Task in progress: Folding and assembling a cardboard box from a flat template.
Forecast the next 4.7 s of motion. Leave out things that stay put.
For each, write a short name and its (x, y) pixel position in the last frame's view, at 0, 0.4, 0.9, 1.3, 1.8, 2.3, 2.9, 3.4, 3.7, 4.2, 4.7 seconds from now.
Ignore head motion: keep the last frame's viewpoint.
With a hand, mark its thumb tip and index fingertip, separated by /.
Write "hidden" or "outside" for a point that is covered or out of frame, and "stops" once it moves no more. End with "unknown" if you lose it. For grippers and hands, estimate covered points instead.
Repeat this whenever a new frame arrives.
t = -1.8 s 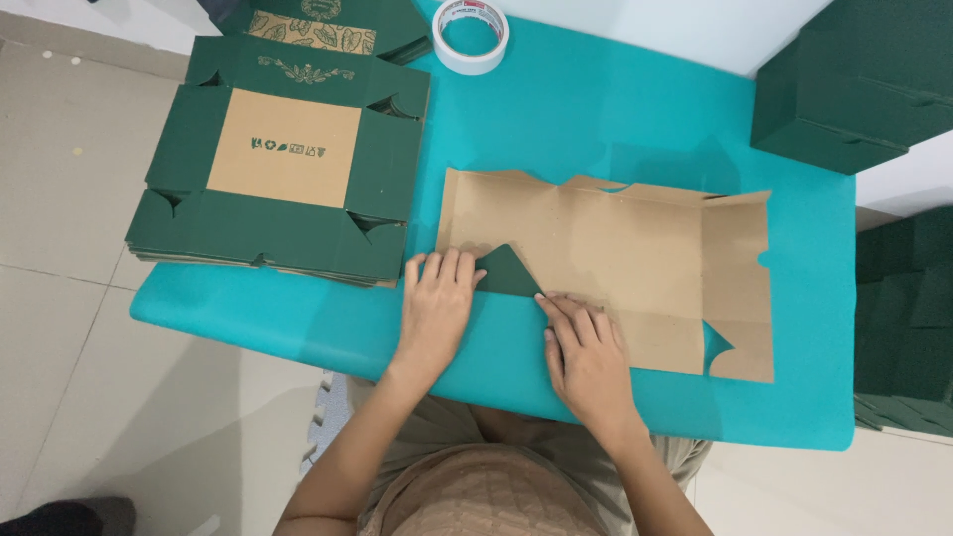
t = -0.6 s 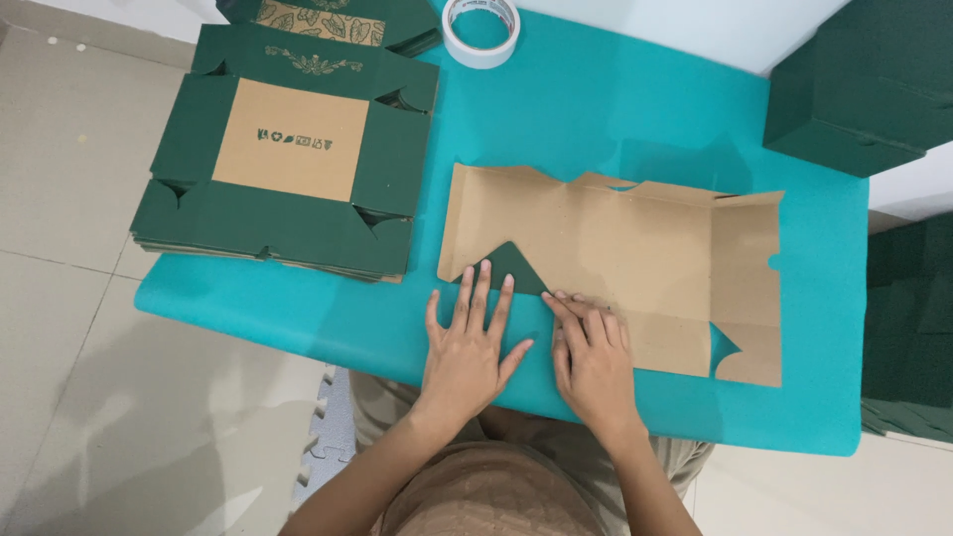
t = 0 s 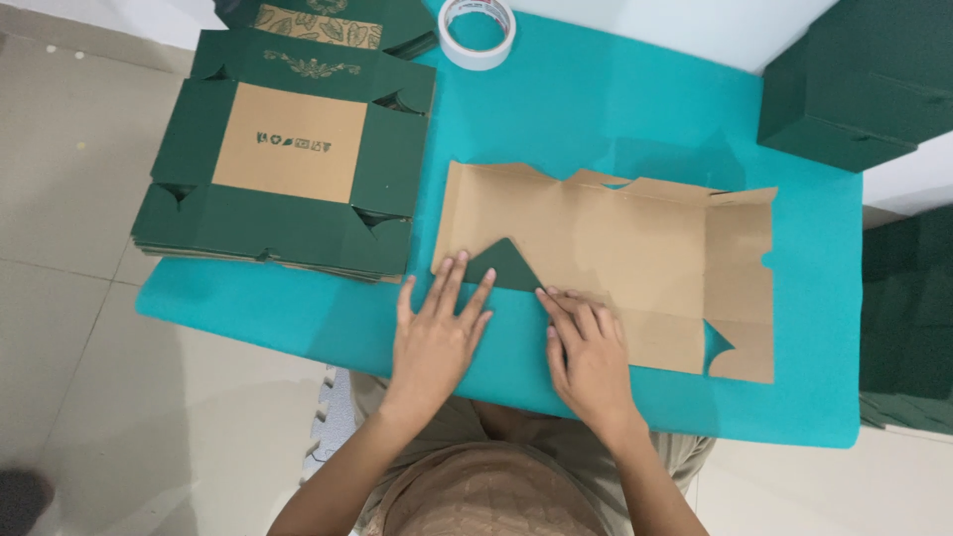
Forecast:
green and kraft cardboard box: (612, 265) (608, 262) (604, 262) (604, 262) (603, 262) (601, 261) (602, 254) (599, 252) (596, 254) (599, 236) (597, 235)
left hand: (490, 313)/(495, 277) (548, 337)/(555, 294) (520, 333)/(542, 302) (533, 330)/(544, 298) (541, 335)/(562, 291) (546, 332)/(562, 287) (543, 332)/(556, 285) (546, 336)/(581, 291) (562, 325)/(589, 288) (590, 339)/(610, 307) (605, 338)/(622, 295)
right hand: (550, 324)/(533, 290) (575, 325)/(560, 306) (622, 334)/(594, 310) (613, 332)/(595, 316) (608, 329)/(587, 304) (597, 330)/(582, 305) (629, 329)/(631, 296) (664, 372)/(685, 328) (663, 368)/(682, 315) (695, 299)/(708, 299) (695, 304)/(743, 267)

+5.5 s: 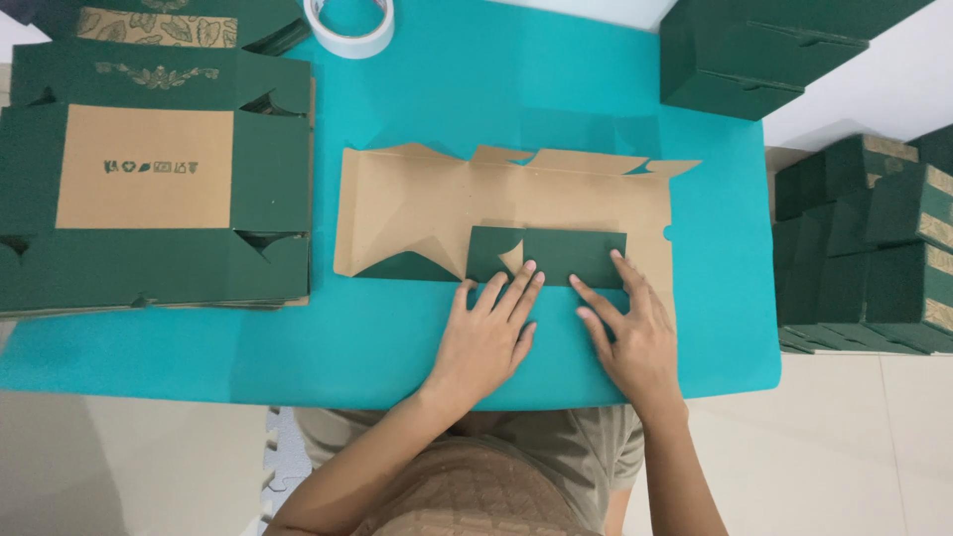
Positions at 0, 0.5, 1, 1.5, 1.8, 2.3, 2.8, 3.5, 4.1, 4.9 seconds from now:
green and kraft cardboard box: (509, 220) (508, 219) (507, 220) (505, 219) (506, 218) (508, 219) (505, 220) (514, 222) (448, 225) (451, 225)
left hand: (531, 323)/(540, 278) (531, 324)/(541, 279) (529, 325)/(540, 279) (529, 325)/(539, 279) (528, 323)/(538, 277) (528, 324)/(541, 278) (528, 324)/(540, 278) (389, 272)/(390, 258) (320, 284)/(308, 280) (504, 296)/(501, 287)
right hand: (579, 306)/(568, 283) (611, 305)/(604, 290) (612, 332)/(637, 285) (643, 291)/(675, 269) (629, 272)/(691, 221) (621, 280)/(688, 210) (648, 279)/(714, 218) (661, 283)/(683, 250) (611, 295)/(637, 268) (603, 305)/(609, 302)

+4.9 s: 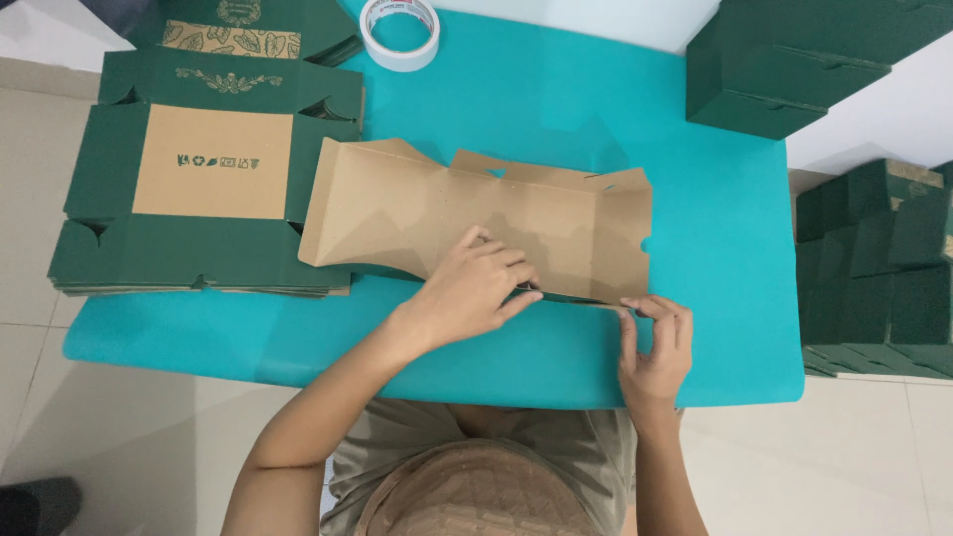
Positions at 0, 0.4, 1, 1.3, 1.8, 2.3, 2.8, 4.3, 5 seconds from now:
left hand: (532, 295)/(529, 286) (536, 290)/(532, 283) (536, 288)/(530, 284) (535, 288)/(530, 281) (535, 290)/(534, 289) (537, 287)/(536, 288) (537, 289)/(536, 288) (463, 307)/(474, 304) (517, 302)/(528, 302)
right hand: (627, 309)/(634, 305) (616, 293)/(626, 293) (603, 289)/(606, 294) (614, 288)/(623, 296) (607, 292)/(603, 284) (602, 296)/(601, 292) (578, 297)/(584, 289) (588, 292)/(584, 297) (575, 302)/(578, 317)

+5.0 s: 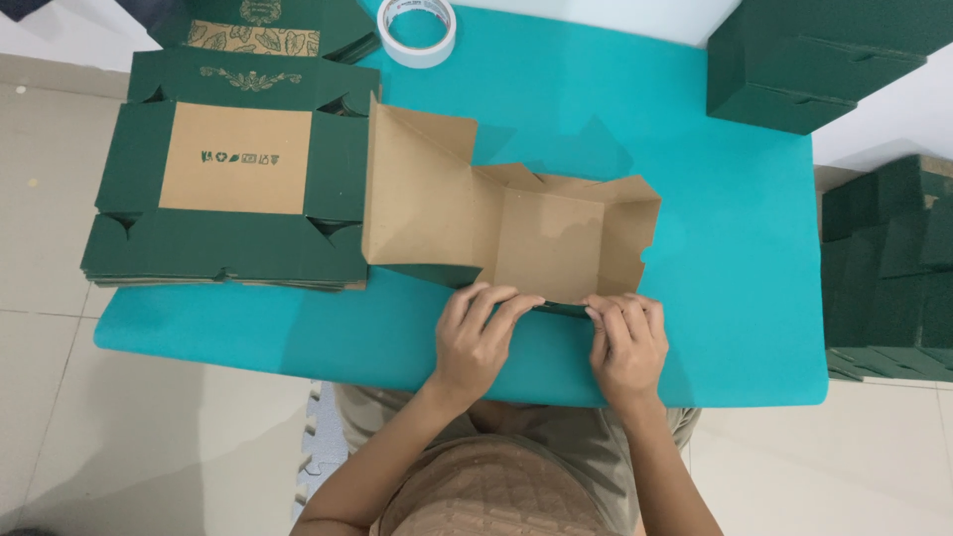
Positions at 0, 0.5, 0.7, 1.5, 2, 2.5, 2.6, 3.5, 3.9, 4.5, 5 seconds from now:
green and kraft cardboard box: (509, 216) (519, 219) (527, 217) (549, 216) (561, 222) (546, 199) (560, 202) (568, 207) (573, 199) (572, 207) (577, 209)
left hand: (526, 300)/(538, 299) (538, 299)/(544, 302) (535, 299)/(546, 308) (518, 325)/(552, 283) (551, 364)/(552, 320) (491, 284)/(467, 229) (460, 268)/(475, 210) (540, 358)/(522, 315) (503, 303)/(501, 297) (507, 315)/(503, 308) (508, 316)/(507, 311)
right hand: (586, 300)/(589, 315) (583, 307)/(583, 316) (583, 308)/(579, 313) (580, 307)/(580, 313) (711, 226)/(713, 188) (670, 329)/(648, 297) (618, 359)/(613, 318) (630, 302)/(612, 278) (619, 286)/(611, 290) (590, 298)/(584, 298) (584, 291)/(578, 295)

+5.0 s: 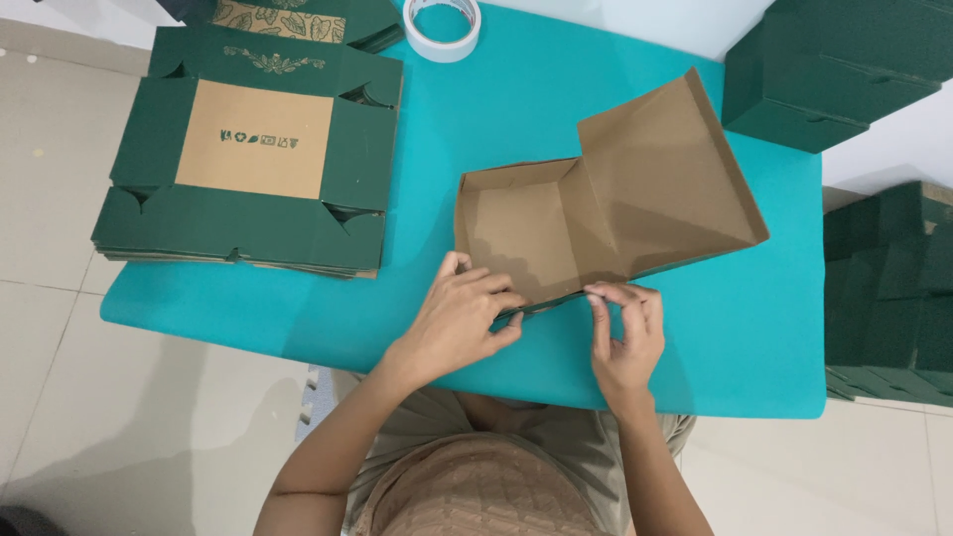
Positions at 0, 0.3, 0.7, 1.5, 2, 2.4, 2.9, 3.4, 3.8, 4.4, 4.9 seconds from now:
green and kraft cardboard box: (596, 208) (590, 210) (585, 210) (575, 216) (573, 215) (579, 221) (586, 223) (570, 238) (560, 236) (565, 241) (562, 261)
left hand: (521, 310)/(519, 307) (521, 312)/(521, 310) (522, 312)/(522, 307) (457, 309)/(466, 307) (499, 309)/(491, 309) (514, 301)/(513, 305) (524, 306)/(534, 310) (455, 259)/(448, 209) (479, 295)/(465, 244) (515, 222)/(471, 133) (466, 223)/(499, 178)
right hand: (598, 290)/(592, 293) (598, 295)/(587, 293) (586, 296)/(581, 300) (563, 291)/(576, 303) (556, 299)/(568, 301) (559, 310)/(563, 305) (558, 312)/(560, 306) (614, 298)/(595, 297) (612, 289)/(622, 246) (638, 250)/(705, 166) (672, 254)/(682, 211)

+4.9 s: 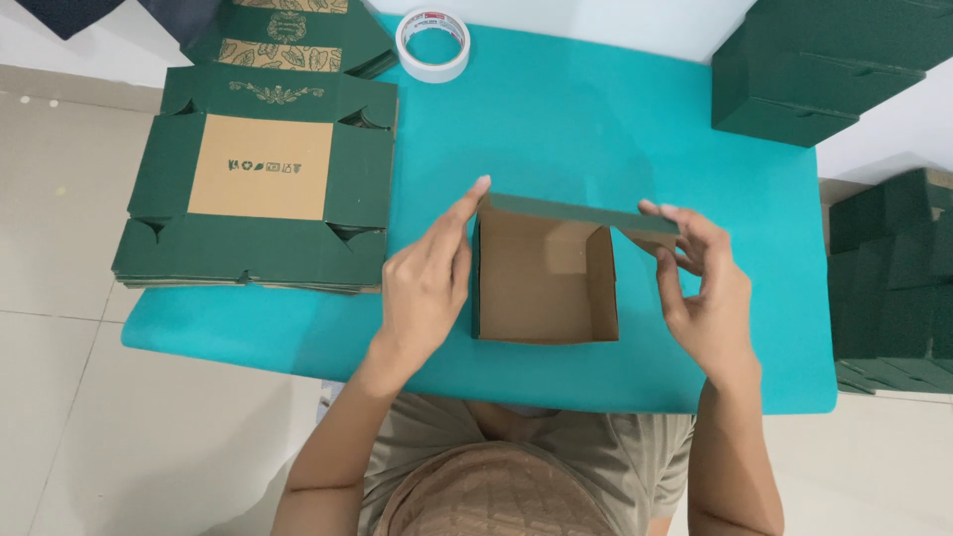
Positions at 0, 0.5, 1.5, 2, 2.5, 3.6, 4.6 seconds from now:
green and kraft cardboard box: (554, 265) (553, 277) (550, 280) stops
left hand: (460, 234)/(487, 189) (454, 295)/(491, 268) (467, 305)/(481, 261) (471, 305)/(480, 260) (471, 313)/(480, 268) (494, 345)/(500, 302) (506, 294)/(524, 256)
right hand: (663, 253)/(667, 210) (637, 293)/(621, 283) (607, 318)/(615, 287) (607, 316)/(617, 284) (618, 316)/(611, 288) (610, 336)/(589, 316) (610, 300)/(612, 241)

